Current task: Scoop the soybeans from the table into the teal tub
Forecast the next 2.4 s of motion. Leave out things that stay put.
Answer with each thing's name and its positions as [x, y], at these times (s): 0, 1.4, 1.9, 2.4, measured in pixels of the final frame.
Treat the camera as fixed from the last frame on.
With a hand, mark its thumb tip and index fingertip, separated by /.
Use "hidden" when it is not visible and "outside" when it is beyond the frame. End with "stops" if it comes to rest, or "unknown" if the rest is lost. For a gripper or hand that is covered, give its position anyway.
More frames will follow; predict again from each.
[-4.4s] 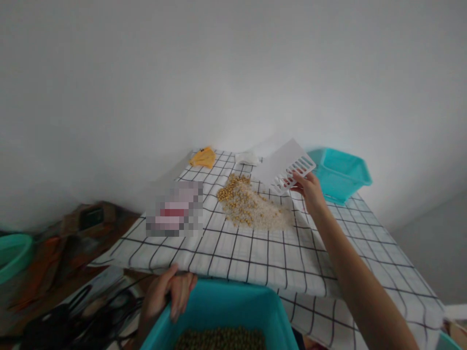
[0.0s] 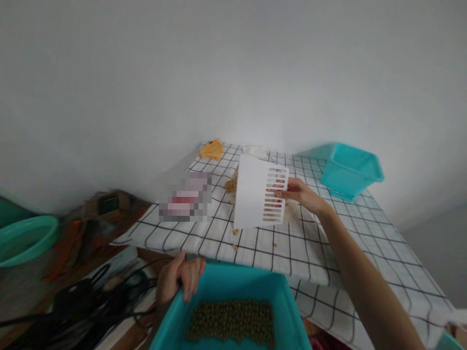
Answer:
white slotted plastic scraper: [260, 193] [257, 206] [263, 179] [282, 166]
teal tub holding soybeans: hidden [247, 315] [235, 312] [224, 309]
right hand: [274, 196]/[269, 193] [277, 215]/[269, 210] [274, 187]/[272, 188] [290, 173]/[290, 172]

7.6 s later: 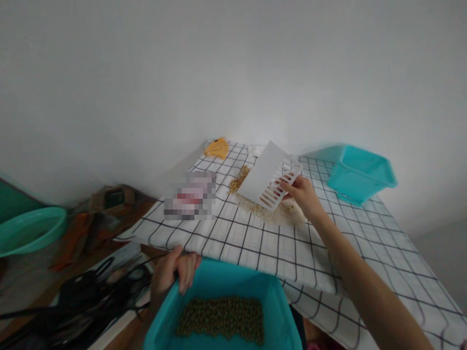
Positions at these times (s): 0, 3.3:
white slotted plastic scraper: [269, 177] [257, 214]
right hand: [277, 183]/[276, 184] [270, 233]/[265, 232]

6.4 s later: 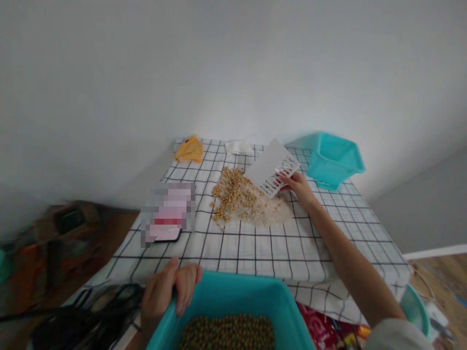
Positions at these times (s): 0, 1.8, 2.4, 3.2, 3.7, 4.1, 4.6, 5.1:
white slotted plastic scraper: [273, 169] [263, 173] [261, 180] [251, 203] [252, 218] [258, 235] [264, 182] [265, 173]
teal tub holding soybeans: [230, 320] hidden [236, 326] [247, 328] [252, 329] [255, 330] [246, 335] [225, 335]
loose yellow soybeans: [233, 193] [228, 198] [224, 193] [221, 196] [222, 197] [230, 192] [226, 197] [226, 197]
right hand: [278, 176]/[277, 175] [273, 183]/[272, 182] [274, 190]/[272, 189] [268, 214]/[262, 211] [272, 224]/[268, 223] [280, 234]/[273, 233] [277, 190]/[276, 193] [273, 184]/[273, 188]

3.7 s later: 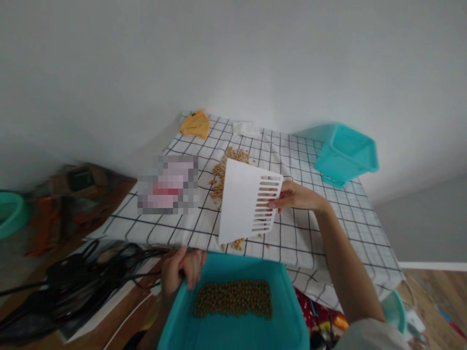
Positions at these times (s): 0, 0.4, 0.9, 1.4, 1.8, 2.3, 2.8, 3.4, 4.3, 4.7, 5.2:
white slotted plastic scraper: [249, 200] [252, 218] [266, 166] [269, 157] [283, 148] [294, 145] [284, 151] [272, 148] [288, 140] [297, 154] [278, 159]
teal tub holding soybeans: [233, 301] [236, 303] [227, 305] [207, 302] [206, 298] [207, 291] [208, 289] [209, 288] [212, 288] [216, 289] [221, 289]
loose yellow soybeans: [221, 175] [229, 170] [225, 175] [225, 175] [225, 175] [225, 175] [225, 175] [229, 176] stops
left hand: [186, 246]/[188, 293] [188, 247]/[190, 292] [185, 247]/[182, 296] [162, 247]/[162, 296] [167, 242]/[164, 288] [169, 241]/[167, 287] [171, 241]/[168, 283] [170, 242]/[169, 285] [177, 242]/[175, 287] [182, 242]/[180, 284] [184, 243]/[183, 286]
right hand: [268, 209]/[264, 207] [274, 219]/[267, 218] [279, 177]/[277, 180] [275, 170]/[275, 174] [289, 158]/[287, 163] [297, 157]/[294, 159] [284, 161]/[283, 162] [278, 164]/[275, 166] [296, 157]/[291, 162] [303, 162]/[302, 164] [287, 169]/[285, 172]

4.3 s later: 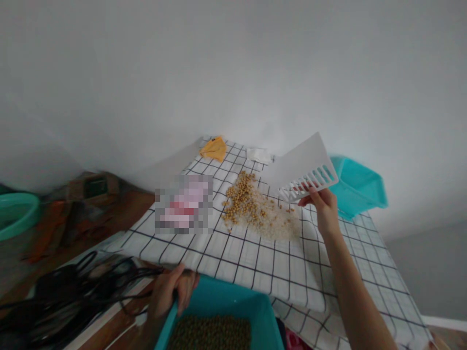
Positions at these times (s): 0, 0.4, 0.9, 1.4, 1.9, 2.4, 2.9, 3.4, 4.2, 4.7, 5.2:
white slotted plastic scraper: [301, 170] [307, 182] [289, 186] [284, 186] [306, 183] [289, 186] [293, 185] [283, 187] [287, 187] [288, 182] [267, 211]
teal tub holding soybeans: [215, 322] [219, 324] [224, 324] [227, 325] [230, 329] [227, 328] [228, 327] [226, 326] [228, 327] [233, 327] [233, 327]
left hand: [185, 264]/[177, 316] [189, 263]/[183, 313] [191, 265]/[186, 315] [193, 264]/[188, 316] [196, 266]/[191, 319] [192, 265]/[187, 317] stops
right hand: [308, 187]/[303, 190] [313, 191]/[312, 192] [298, 196]/[295, 199] [297, 196]/[294, 200] [312, 191]/[312, 193] [301, 195]/[299, 197] [301, 195]/[301, 197] [299, 196]/[296, 199] [296, 195]/[295, 198] [303, 194]/[300, 199] [288, 217]/[287, 225]

